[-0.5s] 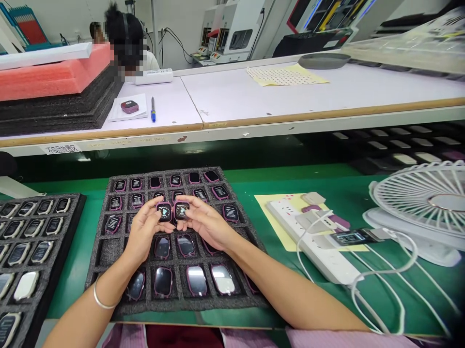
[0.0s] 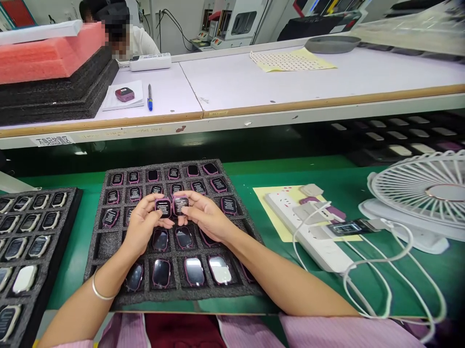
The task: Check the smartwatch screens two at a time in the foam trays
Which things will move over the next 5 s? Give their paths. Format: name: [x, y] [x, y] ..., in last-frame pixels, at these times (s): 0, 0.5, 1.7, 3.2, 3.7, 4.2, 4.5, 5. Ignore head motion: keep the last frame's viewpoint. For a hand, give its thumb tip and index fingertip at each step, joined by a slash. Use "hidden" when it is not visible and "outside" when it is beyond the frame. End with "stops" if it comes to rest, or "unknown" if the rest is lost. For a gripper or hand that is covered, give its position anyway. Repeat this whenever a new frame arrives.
purple smartwatch: [163, 208] [162, 208] [166, 211] [163, 207] hidden [159, 220] [147, 189] [157, 193]
purple smartwatch: [181, 205] [180, 206] [183, 206] [180, 204] [178, 217] [176, 197] [174, 187] [175, 194]
right hand: [179, 209]/[174, 196] [178, 213]/[173, 196] [179, 206]/[176, 198] [179, 213]/[175, 196] [181, 242]/[171, 202] unknown

